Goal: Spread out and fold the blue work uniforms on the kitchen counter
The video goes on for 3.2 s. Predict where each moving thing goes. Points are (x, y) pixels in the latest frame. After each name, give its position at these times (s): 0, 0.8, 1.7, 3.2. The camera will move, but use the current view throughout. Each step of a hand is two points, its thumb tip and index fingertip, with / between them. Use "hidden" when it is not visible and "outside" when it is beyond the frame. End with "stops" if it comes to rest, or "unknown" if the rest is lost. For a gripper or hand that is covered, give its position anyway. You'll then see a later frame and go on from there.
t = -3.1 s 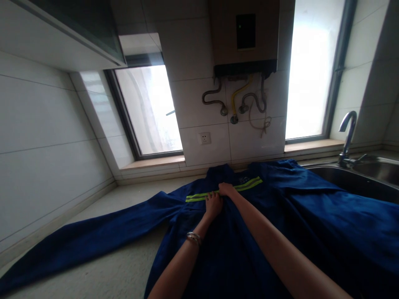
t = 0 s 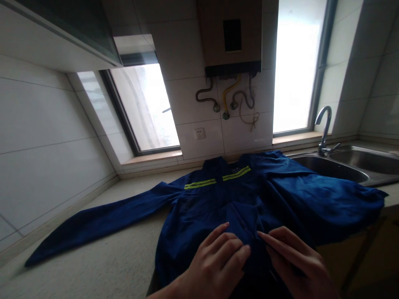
left hand: (242, 264)/(253, 252) (239, 257)/(246, 252) (247, 264)/(247, 266) (198, 205)/(191, 197)
right hand: (271, 253)/(258, 235) (257, 266)/(245, 251) (262, 263)/(253, 261) (254, 265)/(248, 266)

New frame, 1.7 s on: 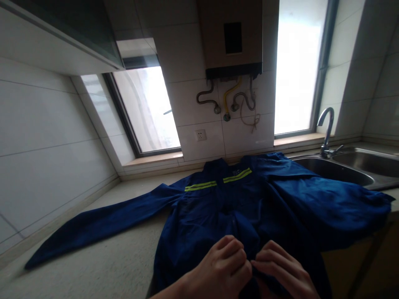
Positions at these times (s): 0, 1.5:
left hand: (248, 272)/(249, 274) (198, 208)/(192, 199)
right hand: (264, 272)/(254, 270) (256, 272)/(249, 273)

